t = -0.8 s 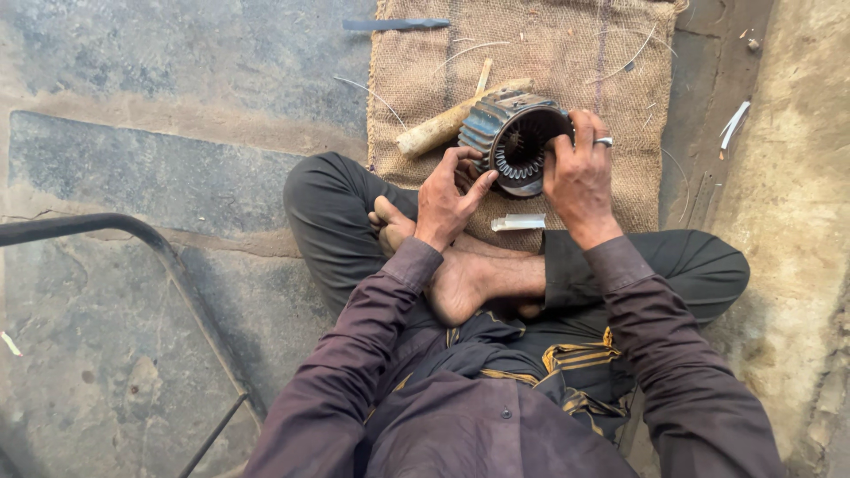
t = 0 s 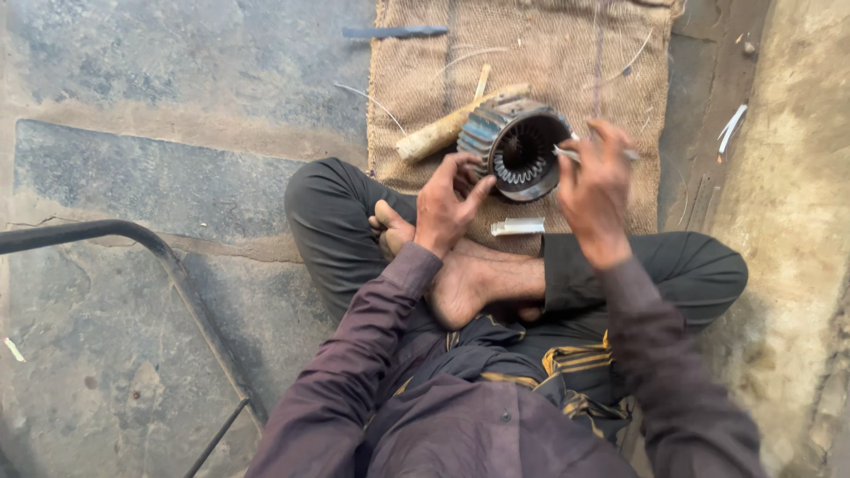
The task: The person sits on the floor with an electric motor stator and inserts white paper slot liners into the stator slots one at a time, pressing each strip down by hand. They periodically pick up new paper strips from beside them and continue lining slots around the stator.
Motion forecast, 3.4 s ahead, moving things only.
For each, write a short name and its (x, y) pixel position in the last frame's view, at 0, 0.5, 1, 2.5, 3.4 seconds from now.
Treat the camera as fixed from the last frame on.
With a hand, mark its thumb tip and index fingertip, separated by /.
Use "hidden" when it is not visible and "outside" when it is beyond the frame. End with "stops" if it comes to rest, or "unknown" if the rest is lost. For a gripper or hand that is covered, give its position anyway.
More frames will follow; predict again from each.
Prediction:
small white paper slot liner: (567, 154) (563, 239) (551, 257) (561, 270) (543, 270)
left hand: (494, 183)/(479, 162) (542, 235)/(545, 221) (549, 257)/(543, 244) (558, 273)/(549, 262) (539, 274)/(542, 248)
right hand: (558, 156)/(565, 150) (551, 246)/(566, 227) (556, 256)/(559, 242) (566, 261)/(573, 255) (551, 275)/(561, 254)

